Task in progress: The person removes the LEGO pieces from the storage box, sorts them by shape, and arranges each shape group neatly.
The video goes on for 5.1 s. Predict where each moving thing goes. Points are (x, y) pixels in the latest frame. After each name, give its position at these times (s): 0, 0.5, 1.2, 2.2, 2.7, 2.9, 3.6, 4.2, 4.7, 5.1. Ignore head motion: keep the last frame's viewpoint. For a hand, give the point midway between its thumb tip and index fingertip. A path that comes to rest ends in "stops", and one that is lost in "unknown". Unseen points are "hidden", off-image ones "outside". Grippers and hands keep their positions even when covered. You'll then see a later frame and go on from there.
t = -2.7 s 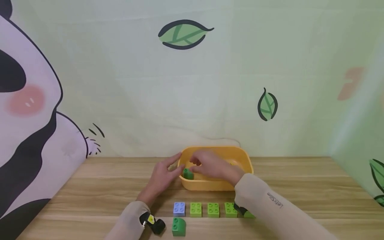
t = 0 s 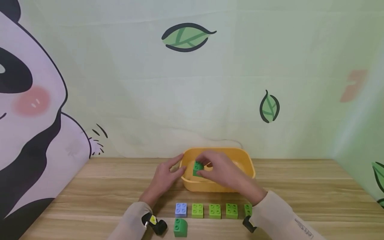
dark green curved brick: (198, 169) (201, 185) (201, 213) (197, 227) stops
right hand: (193, 165) (197, 180) (196, 204) (191, 218) (190, 220) (190, 220) (189, 220) (195, 191) (205, 171) (209, 169)

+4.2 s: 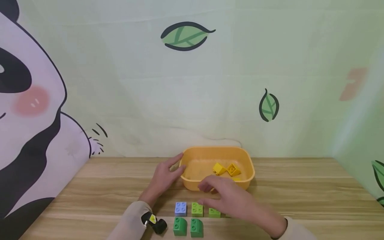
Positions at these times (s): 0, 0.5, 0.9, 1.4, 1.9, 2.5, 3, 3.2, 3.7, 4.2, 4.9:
yellow sloped brick: (219, 169) (219, 169) (219, 169) (219, 169) (219, 169) (218, 168) (218, 169) (215, 168) (213, 160) (215, 165) (219, 177)
right hand: (195, 190) (204, 170) (209, 168) (212, 166) (211, 162) (210, 164) (211, 165) (209, 164) (208, 159) (209, 163) (212, 174)

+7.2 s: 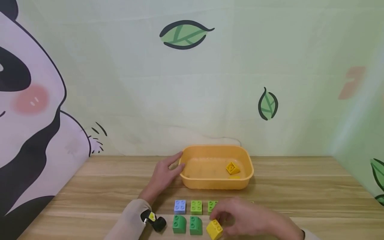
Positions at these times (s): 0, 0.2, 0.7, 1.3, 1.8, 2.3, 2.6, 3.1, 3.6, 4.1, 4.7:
right hand: (210, 220) (209, 218) (208, 215) (208, 214) (206, 212) (205, 216) (205, 216) (205, 216) (215, 185) (220, 166) (228, 159)

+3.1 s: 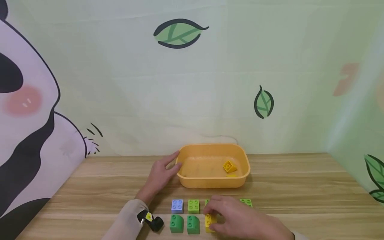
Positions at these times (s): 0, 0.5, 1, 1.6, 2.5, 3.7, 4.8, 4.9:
yellow sloped brick: (230, 167) (230, 167) (230, 167) (230, 167) (229, 166) (226, 163) (231, 175) (233, 178)
right hand: (202, 215) (212, 184) (217, 166) (225, 158) (224, 161) (222, 158) (227, 171) (228, 173)

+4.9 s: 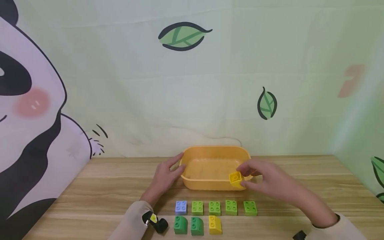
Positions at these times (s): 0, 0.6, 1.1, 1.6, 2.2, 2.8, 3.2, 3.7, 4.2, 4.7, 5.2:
yellow sloped brick: (236, 179) (240, 195) (239, 206) (238, 215) (241, 223) (233, 224) stops
right hand: (232, 174) (234, 188) (232, 198) (231, 206) (230, 215) (221, 221) (222, 219) (225, 217) (223, 212) (215, 185) (210, 169)

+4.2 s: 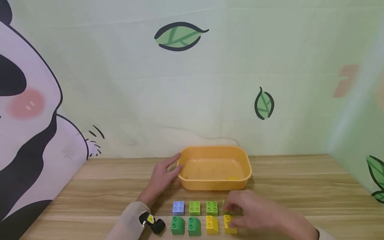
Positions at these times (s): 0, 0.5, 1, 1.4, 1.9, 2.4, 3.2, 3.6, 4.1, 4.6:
right hand: (220, 213) (213, 185) (208, 170) (206, 165) (201, 167) (199, 171) (194, 174) (197, 174) (211, 174) (222, 173)

